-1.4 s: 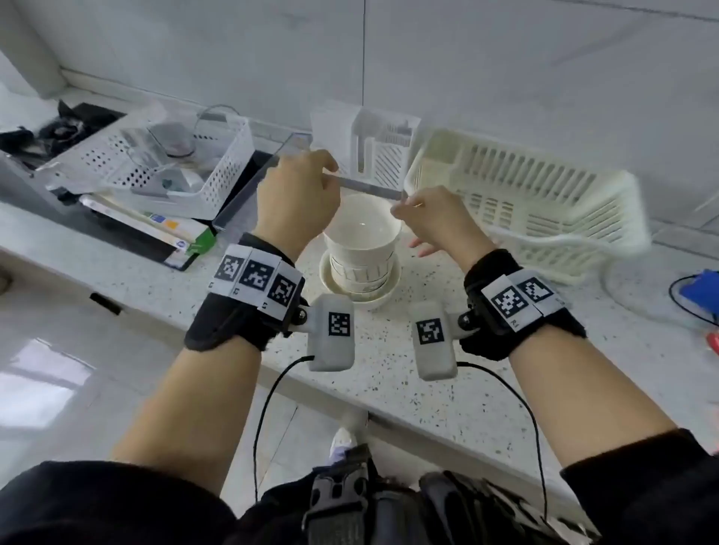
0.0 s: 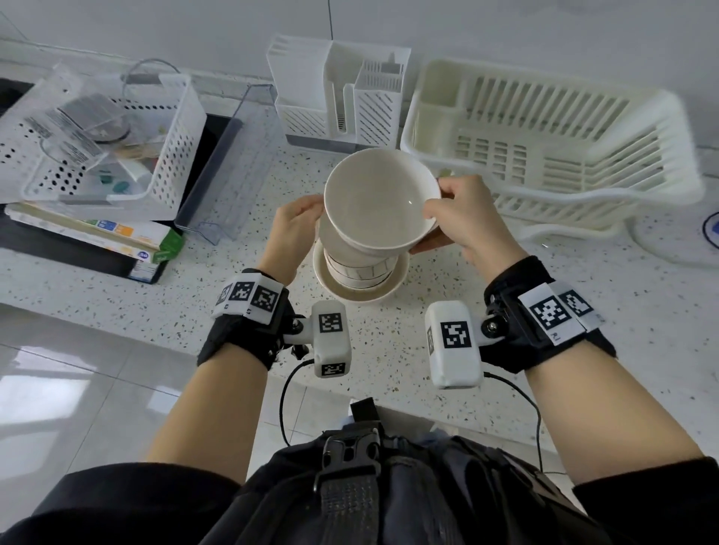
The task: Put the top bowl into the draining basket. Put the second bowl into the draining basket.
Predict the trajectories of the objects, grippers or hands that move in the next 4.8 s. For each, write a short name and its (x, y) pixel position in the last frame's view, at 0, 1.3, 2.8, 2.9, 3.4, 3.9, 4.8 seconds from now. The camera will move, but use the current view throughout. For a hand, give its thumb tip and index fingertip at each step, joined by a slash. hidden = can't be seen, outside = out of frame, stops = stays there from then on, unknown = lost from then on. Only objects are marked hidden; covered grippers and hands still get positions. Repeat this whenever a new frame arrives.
small white bowl: (381, 202) (594, 133) (586, 144) stops
small white bowl: (346, 249) (346, 249) (346, 249) (346, 249) (346, 249) (360, 228) (389, 208)
left hand: (321, 206)/(336, 197) (567, 186)/(554, 163) (570, 177)/(557, 164) (566, 182)/(555, 167) (408, 222)/(421, 205) (321, 240)/(327, 222) (339, 167)/(358, 205)
right hand: (427, 213)/(416, 209) (626, 152)/(618, 142) (631, 148)/(617, 141) (635, 151)/(621, 145) (469, 235)/(461, 229) (384, 225)/(387, 231) (431, 214)/(419, 220)

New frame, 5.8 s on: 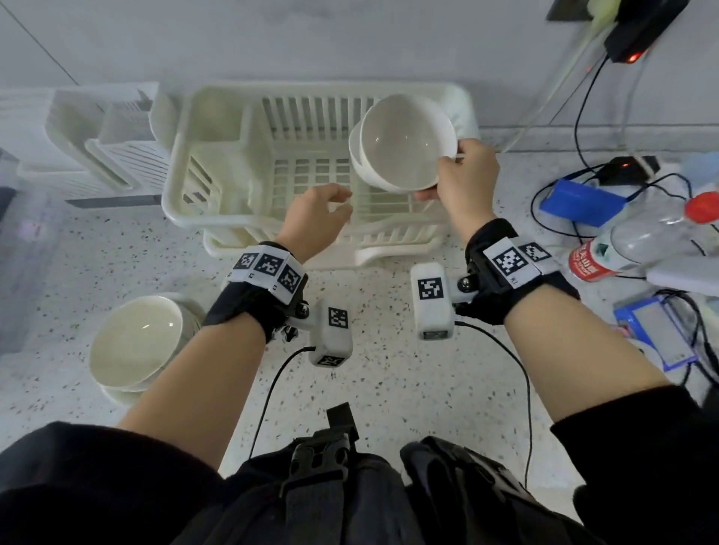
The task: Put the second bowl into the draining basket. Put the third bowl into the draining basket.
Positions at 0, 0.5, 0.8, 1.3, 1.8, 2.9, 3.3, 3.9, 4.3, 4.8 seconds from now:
small white bowl: (408, 143) (385, 132) (388, 140) (389, 147) (388, 144) (369, 161) stops
cream bowl with line pattern: (137, 342) (137, 342) (137, 342) (137, 342) (137, 342) (141, 339) (164, 330) (169, 316) (305, 260) (410, 171)
left hand: (349, 202)/(350, 190) (353, 188)/(353, 188) (357, 192)/(355, 193) (357, 194)/(353, 195) (356, 198)/(354, 193) (64, 356)/(75, 326) (85, 372)/(113, 352) (94, 362)/(103, 320) (248, 297)/(245, 264) (364, 231)/(359, 209)
right hand: (447, 168)/(437, 154) (425, 143)/(418, 145) (425, 147)/(423, 149) (420, 154)/(419, 141) (417, 170)/(419, 143) (145, 347)/(169, 340) (181, 352)/(187, 328) (205, 341)/(186, 311) (348, 288)/(331, 256) (454, 200)/(437, 175)

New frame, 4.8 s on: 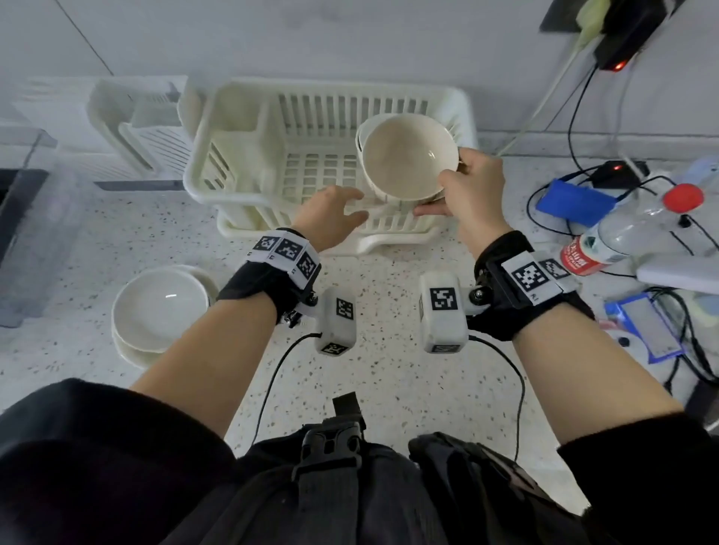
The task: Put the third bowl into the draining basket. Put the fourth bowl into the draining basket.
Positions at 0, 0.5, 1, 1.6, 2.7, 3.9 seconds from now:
cream bowl with line pattern: (409, 157) (399, 122) (393, 129) (380, 144) stops
small white bowl: (161, 309) (161, 309) (161, 309) (161, 309) (173, 305) (190, 283)
left hand: (365, 212)/(362, 194) (374, 210)/(369, 213) (377, 208)/(371, 204) (355, 205)/(365, 205) (96, 332)/(95, 296) (130, 333)/(142, 288)
right hand: (448, 184)/(434, 162) (428, 142)/(419, 125) (423, 146)/(419, 141) (421, 153)/(422, 134) (184, 303)/(191, 282) (200, 281)/(201, 265)

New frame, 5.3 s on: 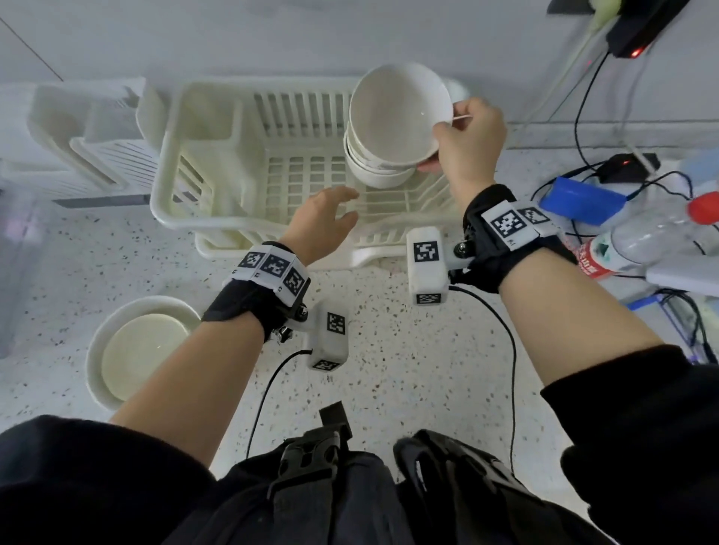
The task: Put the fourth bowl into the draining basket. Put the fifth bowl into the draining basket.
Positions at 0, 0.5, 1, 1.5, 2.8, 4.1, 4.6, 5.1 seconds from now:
small white bowl: (400, 115) (392, 119) (389, 124) (389, 125) (376, 146) stops
cream bowl with line pattern: (142, 353) (142, 353) (142, 353) (142, 353) (142, 353) (157, 349) (152, 347) (227, 308)
left hand: (355, 209)/(356, 189) (364, 185)/(355, 158) (365, 192)/(352, 157) (366, 189)/(349, 138) (349, 232)/(323, 178) (104, 396)/(98, 356) (93, 384)/(94, 349) (143, 313)/(175, 285)
right hand: (439, 133)/(439, 124) (426, 124)/(422, 123) (429, 115)/(429, 119) (416, 126)/(428, 121) (426, 144)/(431, 136) (181, 350)/(194, 332) (181, 352)/(182, 338) (264, 330)/(256, 297)

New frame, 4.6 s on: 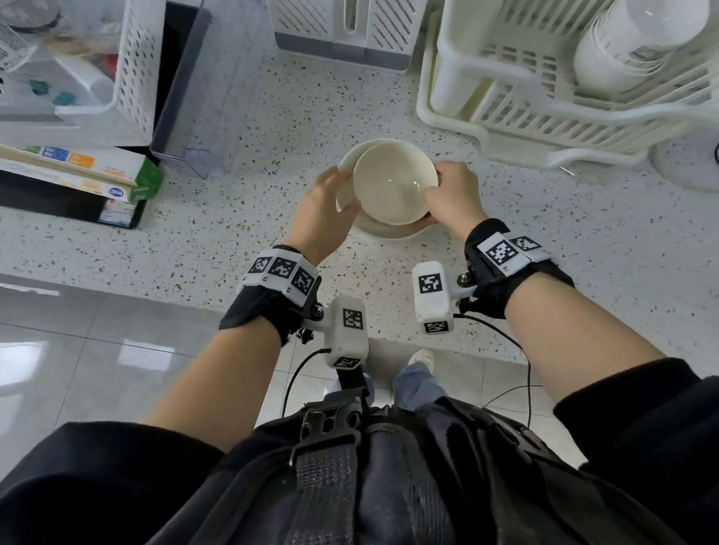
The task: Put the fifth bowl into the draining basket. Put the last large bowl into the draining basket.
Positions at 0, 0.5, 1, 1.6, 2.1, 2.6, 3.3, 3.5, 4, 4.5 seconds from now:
cream bowl with line pattern: (394, 183) (512, 147) (700, 102) outside outside (665, 6) (673, 6) stops
large white bowl: (384, 225) (384, 225) (384, 225) (384, 225) (384, 225) (384, 225) (384, 225) (384, 225) (384, 225) (389, 190)
left hand: (355, 199)/(349, 171) (464, 125)/(481, 111) (632, 104)/(642, 84) (630, 104)/(612, 103) (628, 105)/(608, 110) (627, 104)/(608, 107) (620, 101)/(609, 98) (624, 107)/(617, 98) (481, 160)/(483, 148) (339, 204)/(333, 177)
right hand: (432, 190)/(423, 181) (550, 174)/(542, 144) outside outside (717, 19)/(698, 31) (701, 14)/(683, 33) (715, 33)/(718, 33) outside/(718, 50) (519, 171)/(506, 163) (421, 221)/(422, 191)

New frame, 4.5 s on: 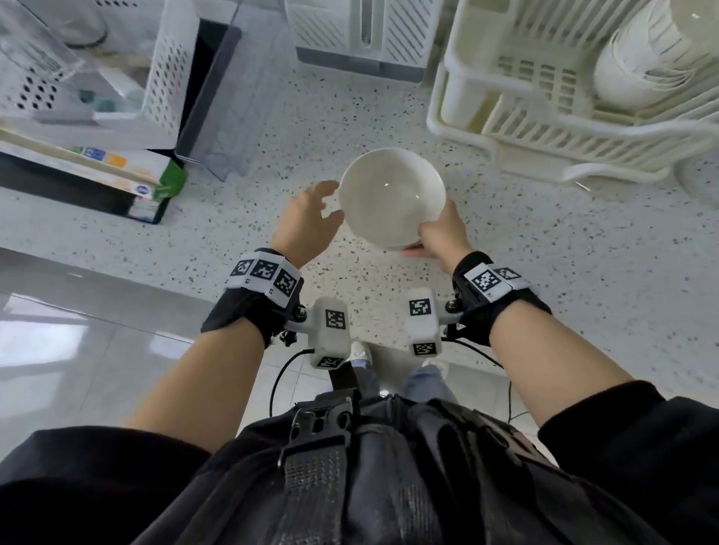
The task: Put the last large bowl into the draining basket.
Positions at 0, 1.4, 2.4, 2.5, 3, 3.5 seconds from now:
large white bowl: (392, 198) (629, 30) (555, 56) (554, 56) (563, 43) (563, 43)
left hand: (341, 209)/(337, 183) (534, 86)/(530, 63) (523, 63)/(517, 63) stops
right hand: (422, 229)/(426, 200) (657, 88)/(648, 65) (566, 93)/(569, 91) (565, 96)/(563, 95) (572, 94)/(566, 82) (572, 83)/(572, 79)

